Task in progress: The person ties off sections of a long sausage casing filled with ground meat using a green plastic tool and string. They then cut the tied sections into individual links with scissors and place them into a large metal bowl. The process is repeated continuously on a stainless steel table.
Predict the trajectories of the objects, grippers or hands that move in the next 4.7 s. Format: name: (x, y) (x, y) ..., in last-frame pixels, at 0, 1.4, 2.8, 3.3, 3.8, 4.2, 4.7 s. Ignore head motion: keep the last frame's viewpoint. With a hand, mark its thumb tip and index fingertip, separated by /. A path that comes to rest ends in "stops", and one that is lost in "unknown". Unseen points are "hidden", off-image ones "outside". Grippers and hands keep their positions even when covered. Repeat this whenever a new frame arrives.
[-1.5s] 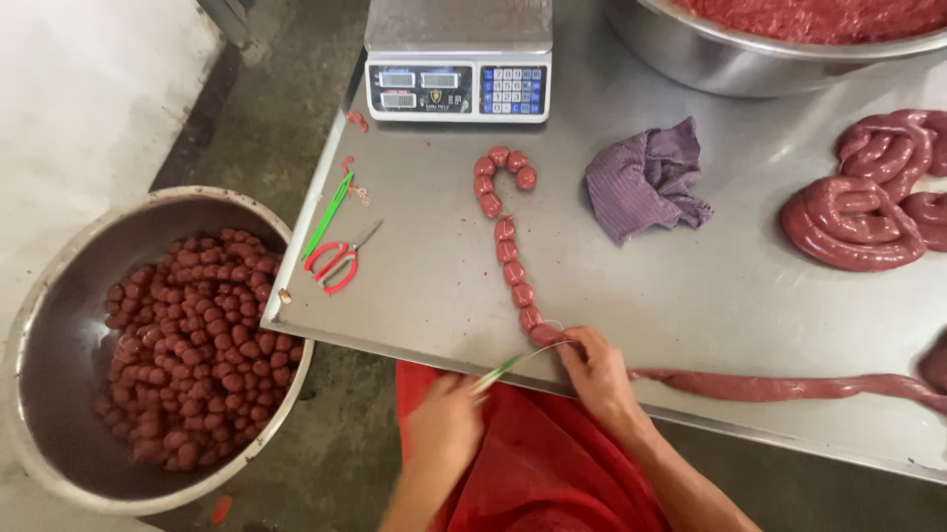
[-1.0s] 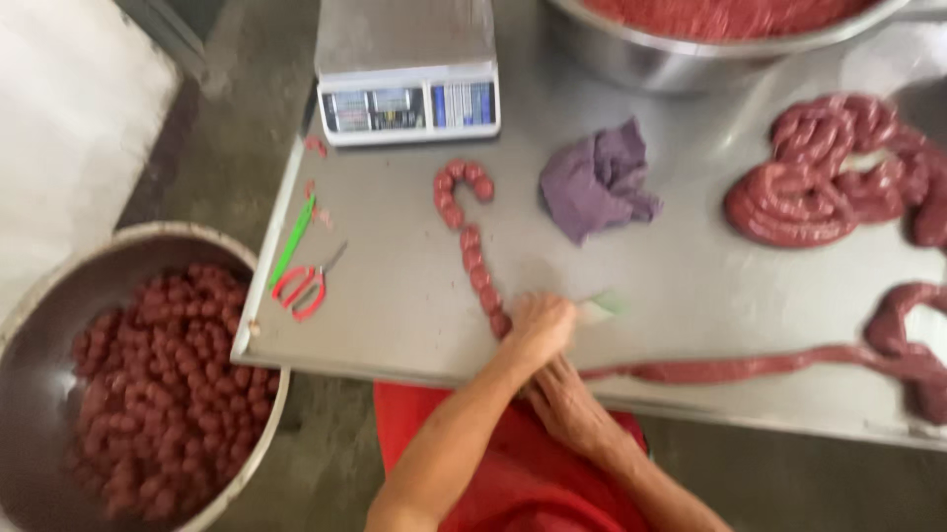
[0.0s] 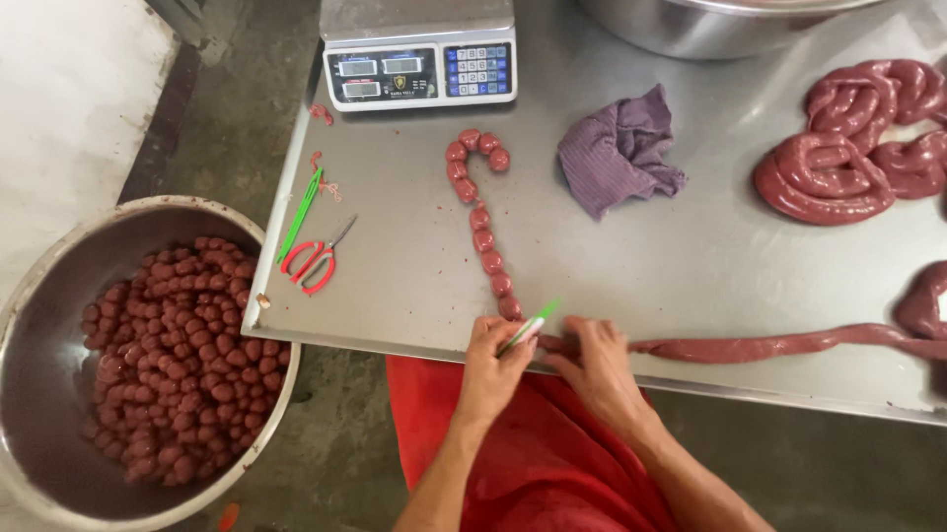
green netting needle wound with white string: (527, 330) (446, 332) hidden hidden (378, 434) (507, 306) (502, 289)
chain of tied sausage links: (479, 220) (479, 220) (479, 220) (479, 220) (470, 215) (456, 223) (456, 223)
long meat-filled sausage casing: (747, 349) (733, 344) (732, 346) (735, 350) (745, 351) (744, 368) (754, 349)
left hand: (531, 338)/(531, 326) (466, 360)/(465, 351) unknown
right hand: (556, 359)/(565, 330) (538, 326)/(553, 301) (535, 331)/(544, 314) (531, 320)/(537, 309) (551, 318)/(544, 328) (558, 327)/(557, 315) (553, 321)/(556, 329)

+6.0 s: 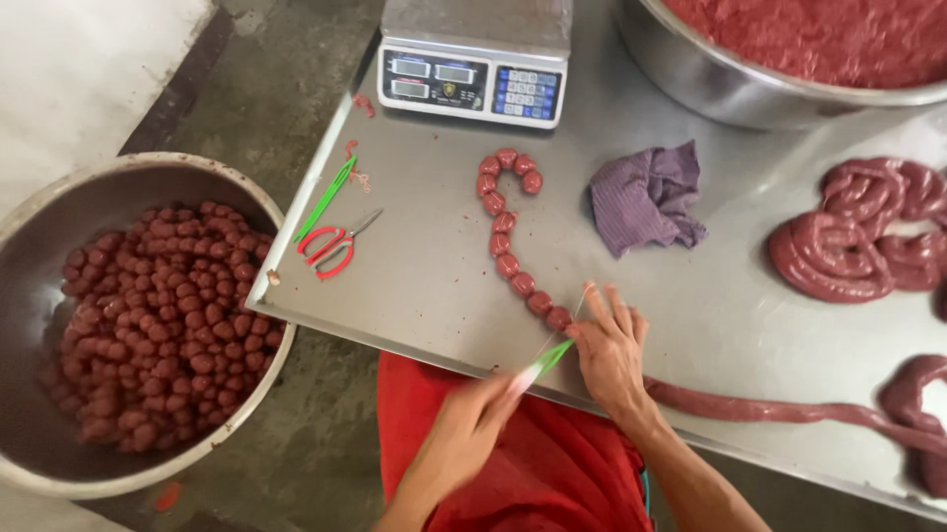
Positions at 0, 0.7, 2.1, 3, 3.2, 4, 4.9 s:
green netting needle wound with white string: (536, 371) (240, 294) (600, 290) (595, 407) (422, 315) (589, 357) (356, 273)
chain of tied sausage links: (502, 236) (506, 230) (513, 243) (530, 246) (523, 247) (529, 253) (504, 251)
long meat-filled sausage casing: (755, 411) (776, 403) (769, 401) (783, 413) (773, 407) (786, 401) (744, 401)
left hand: (510, 400)/(516, 386) (305, 328)/(337, 330) (597, 329)/(595, 310) (597, 422)/(596, 410) (464, 354)/(476, 362) (562, 377)/(572, 358) (387, 294)/(392, 298)
right hand: (574, 326)/(576, 324) (585, 329)/(584, 329) (585, 373)/(569, 370) (624, 324)/(614, 335) (622, 317)/(613, 334) (634, 387)/(645, 347) (583, 335)/(579, 333)

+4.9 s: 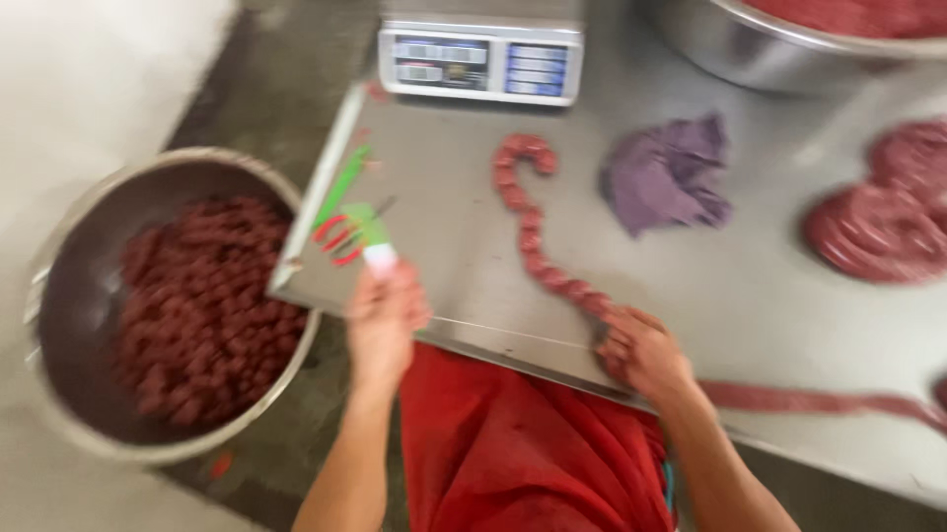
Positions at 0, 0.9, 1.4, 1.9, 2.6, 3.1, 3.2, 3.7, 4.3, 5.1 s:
green netting needle wound with white string: (376, 248) (424, 238) stops
red-handled scissors: (346, 235) (372, 217) (569, 390) (479, 344) (360, 222) (363, 229) (363, 230) stops
chain of tied sausage links: (530, 229) (535, 216) (542, 225) (535, 216) (519, 210) (17, 246) hidden hidden hidden hidden
long meat-filled sausage casing: (784, 399) (792, 400) (831, 410) (813, 411) (683, 369) (563, 330) (535, 321) (775, 357) (822, 381) (687, 333)
left hand: (405, 271)/(410, 274) (369, 243)/(359, 223) (566, 412)/(580, 372) (491, 344)/(497, 320) (389, 242)/(378, 222) (363, 246)/(359, 240) (335, 247)/(332, 241) (683, 373)/(703, 347) (679, 356)/(675, 338) (681, 312)/(691, 297)
right hand: (611, 319)/(606, 317) (618, 331)/(602, 322) (629, 353)/(609, 329) (643, 331)/(645, 287) (507, 174)/(500, 165) (267, 204)/(235, 172) (400, 228)/(377, 207) (896, 395)/(936, 340) outside (859, 404)/(881, 397)

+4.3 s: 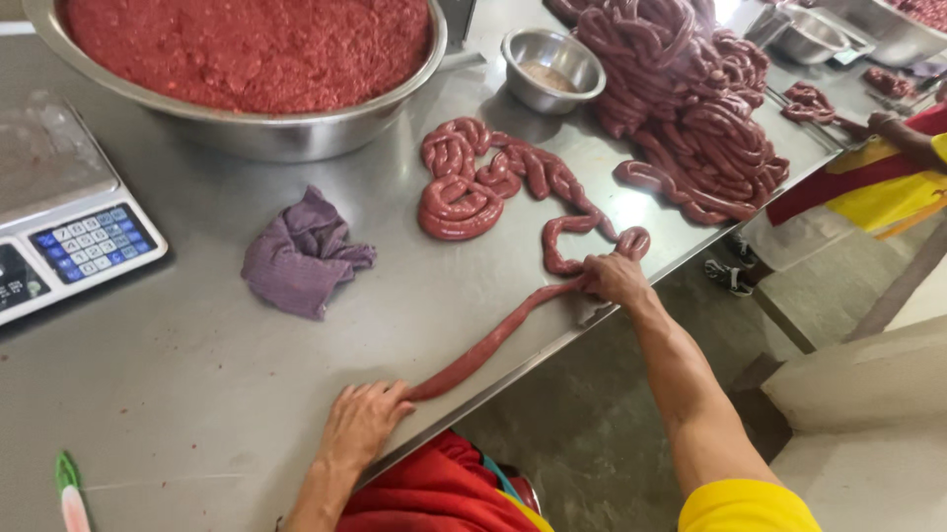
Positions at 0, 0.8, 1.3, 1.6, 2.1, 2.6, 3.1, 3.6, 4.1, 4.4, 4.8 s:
green netting needle wound with white string: (73, 499) (73, 499) (73, 499) (73, 499) (73, 499) (72, 489) outside (145, 508) outside outside (45, 516)
long meat-filled sausage casing: (488, 346) (399, 388) (393, 409) (395, 402) (375, 405) (352, 410) outside (165, 469) (232, 447) (239, 451) (316, 460)
left hand: (412, 407)/(401, 394) (382, 378)/(381, 360) (127, 394)/(146, 377) (338, 345)/(334, 322) (313, 382)/(306, 362) (105, 497)/(35, 494) outside outside outside outside outside
right hand: (589, 288)/(588, 274) (531, 327)/(536, 312) (558, 341)/(554, 301) (462, 391)/(457, 364) (428, 391)/(427, 384) (445, 388)/(440, 369) (54, 427)/(32, 428) (112, 436)/(126, 410) (146, 448)/(146, 424) (148, 442)/(149, 431) (117, 439)/(109, 440)

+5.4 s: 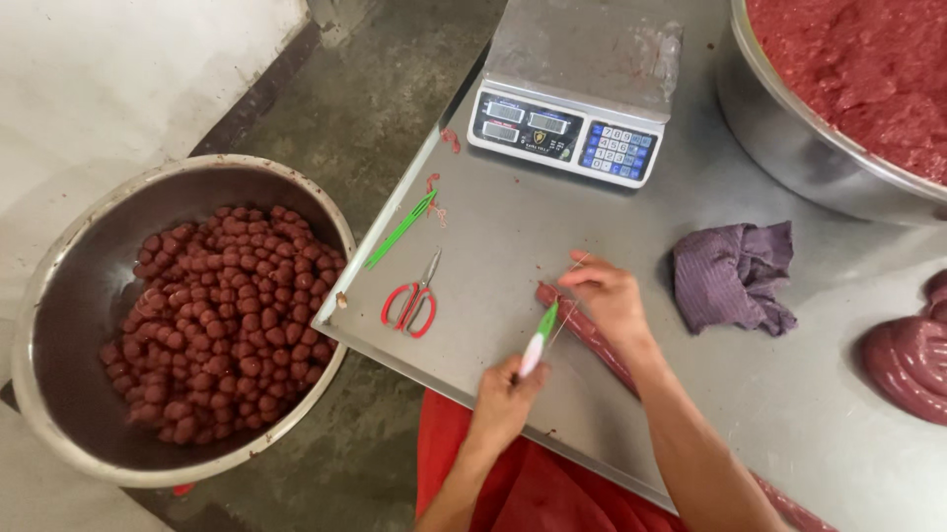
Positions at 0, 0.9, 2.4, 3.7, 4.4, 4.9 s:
green netting needle wound with white string: (537, 344) (540, 338) (595, 259) hidden (544, 367) (686, 356)
long meat-filled sausage casing: (610, 358) (683, 433) (688, 442) (700, 458) (748, 491) (736, 493)
left hand: (541, 372)/(540, 378) (531, 344)/(524, 342) (571, 276)/(568, 274) (502, 523)/outside (505, 386)/(524, 354) (667, 369)/(660, 357)
right hand: (575, 287)/(564, 274) (559, 340)/(580, 313) (557, 352)/(561, 334) (556, 347)/(581, 331) (590, 363)/(602, 345) (563, 400)/(571, 372)

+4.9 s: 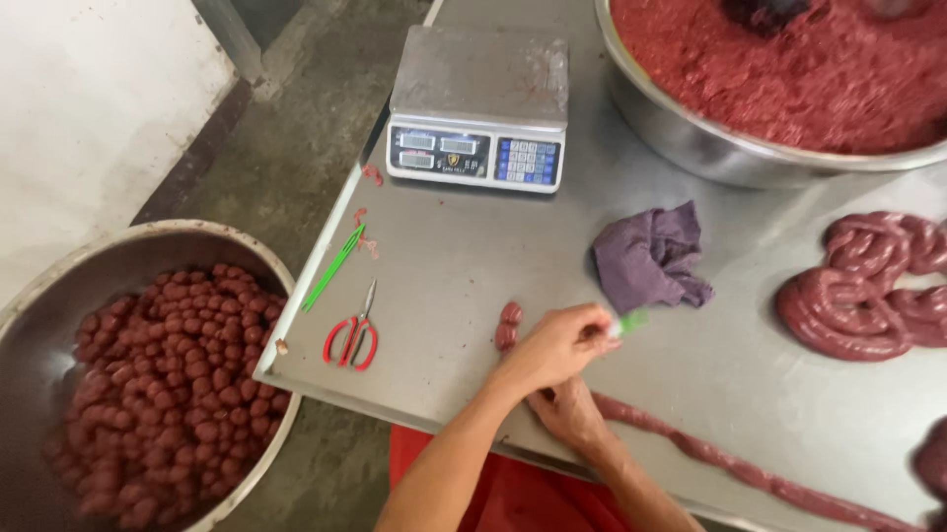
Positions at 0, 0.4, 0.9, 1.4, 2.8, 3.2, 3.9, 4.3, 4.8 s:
green netting needle wound with white string: (617, 325) (522, 347) outside (458, 370) (528, 360) (513, 416) (589, 365) (587, 346) (572, 418)
long meat-filled sausage casing: (695, 448) (704, 441) (697, 439) (719, 461) (723, 457) (724, 458) (737, 475) (751, 478) (729, 487)
left hand: (611, 342)/(605, 332) (514, 356)/(517, 331) (513, 526)/(507, 515) (448, 399)/(449, 358) (536, 371)/(535, 358) (516, 441)/(527, 417) (558, 372)/(559, 338) (566, 367)/(573, 354) (564, 421)/(569, 407)
right hand: (529, 389)/(533, 361) (537, 379)/(524, 358) (529, 366)/(544, 367) (547, 350)/(548, 352) (537, 395)/(555, 379) (540, 394)/(545, 386) (564, 407)/(569, 385) (560, 424)/(559, 397) (552, 437)/(559, 412)

